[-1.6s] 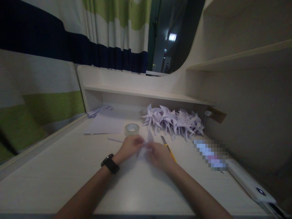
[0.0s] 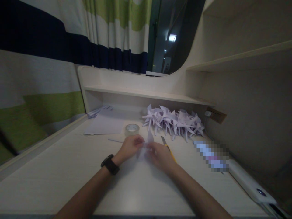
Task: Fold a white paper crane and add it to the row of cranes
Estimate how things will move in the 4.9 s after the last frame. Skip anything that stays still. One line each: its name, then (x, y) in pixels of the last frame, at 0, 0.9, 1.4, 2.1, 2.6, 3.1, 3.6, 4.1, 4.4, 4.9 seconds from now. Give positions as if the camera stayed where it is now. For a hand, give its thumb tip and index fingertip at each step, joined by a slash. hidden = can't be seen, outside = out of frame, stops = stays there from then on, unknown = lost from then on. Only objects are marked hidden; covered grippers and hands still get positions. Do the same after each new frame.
white folded paper pinwheel: (146, 145) (146, 145) (146, 144) (146, 144) (146, 145) (147, 145) (147, 145) (150, 138) (150, 138) (151, 135)
left hand: (142, 145)/(144, 143) (143, 143)/(144, 136) (143, 143)/(145, 136) (144, 143)/(145, 139) (145, 143)/(145, 140) (145, 143)/(146, 139) (144, 140)/(144, 135) (151, 147)/(152, 141) (150, 146)/(149, 136) (149, 147)/(146, 134)
right hand: (150, 152)/(147, 148) (150, 149)/(149, 144) (150, 149)/(149, 145) (151, 149)/(149, 146) (150, 149)/(149, 146) (152, 147)/(152, 145) (152, 146)/(151, 145) (155, 142)/(155, 139) (156, 141)/(157, 139) (159, 143)/(154, 140)

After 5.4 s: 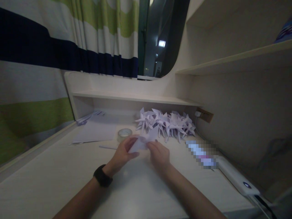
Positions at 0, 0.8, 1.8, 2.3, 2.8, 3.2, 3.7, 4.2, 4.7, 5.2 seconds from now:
left hand: (141, 154)/(140, 138) (141, 153)/(142, 140) (143, 157)/(144, 141) (140, 151)/(146, 141) (140, 151)/(145, 139) (142, 165)/(146, 138) (141, 158)/(145, 139) (141, 158)/(146, 139) (142, 161)/(146, 140) (138, 162)/(145, 143)

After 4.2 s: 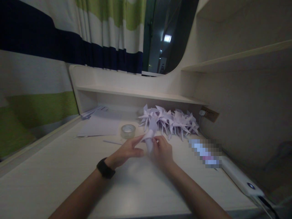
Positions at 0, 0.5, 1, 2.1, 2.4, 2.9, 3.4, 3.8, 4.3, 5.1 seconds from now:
white folded paper pinwheel: (149, 136) (150, 137) (150, 139) (146, 146) (146, 146) (147, 146) (147, 148) (150, 149) (150, 146) (146, 147)
left hand: (146, 154)/(150, 135) (146, 157)/(150, 137) (142, 158)/(149, 139) (143, 144)/(144, 148) (144, 143)/(146, 146) (144, 143)/(144, 149) (143, 141)/(140, 149) (144, 143)/(141, 150) (144, 143)/(141, 150) (143, 140)/(141, 148)
right hand: (155, 141)/(153, 140) (154, 141)/(152, 140) (154, 141)/(152, 140) (149, 144)/(148, 147) (150, 145)/(148, 146) (151, 147)/(147, 147) (150, 149)/(146, 148) (151, 148)/(149, 149) (150, 149)/(148, 148) (152, 146)/(148, 147)

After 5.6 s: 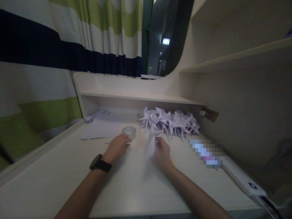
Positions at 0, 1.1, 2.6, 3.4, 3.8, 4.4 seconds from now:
white folded paper pinwheel: (152, 143) (150, 145) (147, 146) stops
thin white paper stick: (116, 145) (124, 149) (132, 158) (132, 160) (134, 160) (136, 161)
left hand: (128, 144)/(130, 144) (122, 149)/(123, 151) (143, 143)/(146, 142) (143, 143)/(147, 143) (144, 145)/(146, 144) (143, 143)/(146, 141)

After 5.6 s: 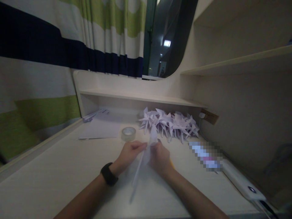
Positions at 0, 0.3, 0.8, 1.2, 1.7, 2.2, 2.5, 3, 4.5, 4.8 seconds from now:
thin white paper stick: (137, 175) (137, 172) (134, 163) (133, 164) (130, 169) (133, 167) hidden hidden hidden hidden
left hand: (146, 145)/(148, 149) (146, 145)/(150, 146) (145, 143)/(148, 144) (146, 143)/(149, 146) (145, 146)/(150, 144) (144, 147)/(149, 142) (142, 148)/(145, 143) (144, 152)/(147, 147) (142, 145)/(143, 143) (143, 145)/(146, 142)
right hand: (153, 150)/(151, 151) (154, 147)/(152, 149) (154, 147)/(151, 148) (154, 148)/(151, 149) (153, 147)/(152, 149) (154, 148)/(152, 149) (153, 149)/(150, 150) (151, 150)/(148, 151) (152, 148)/(148, 147) (152, 148)/(147, 146)

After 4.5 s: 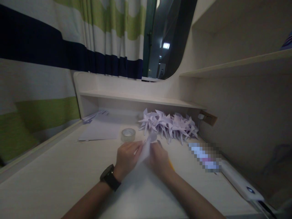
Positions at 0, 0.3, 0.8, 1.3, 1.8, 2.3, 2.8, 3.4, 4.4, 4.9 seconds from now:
white folded paper pinwheel: (146, 147) (147, 145) (144, 141) (145, 144) stops
thin white paper stick: hidden hidden (132, 158) (132, 161) (129, 166) (130, 167) (129, 167) (129, 167) (129, 168) (127, 169)
left hand: (142, 146)/(143, 144) (143, 146)/(146, 143) (144, 147)/(147, 149) (143, 145)/(146, 143) (141, 147)/(144, 150) (141, 148)/(141, 155) (141, 149)/(141, 156) (142, 149)/(141, 157) (143, 149)/(143, 156) (142, 147)/(144, 152)

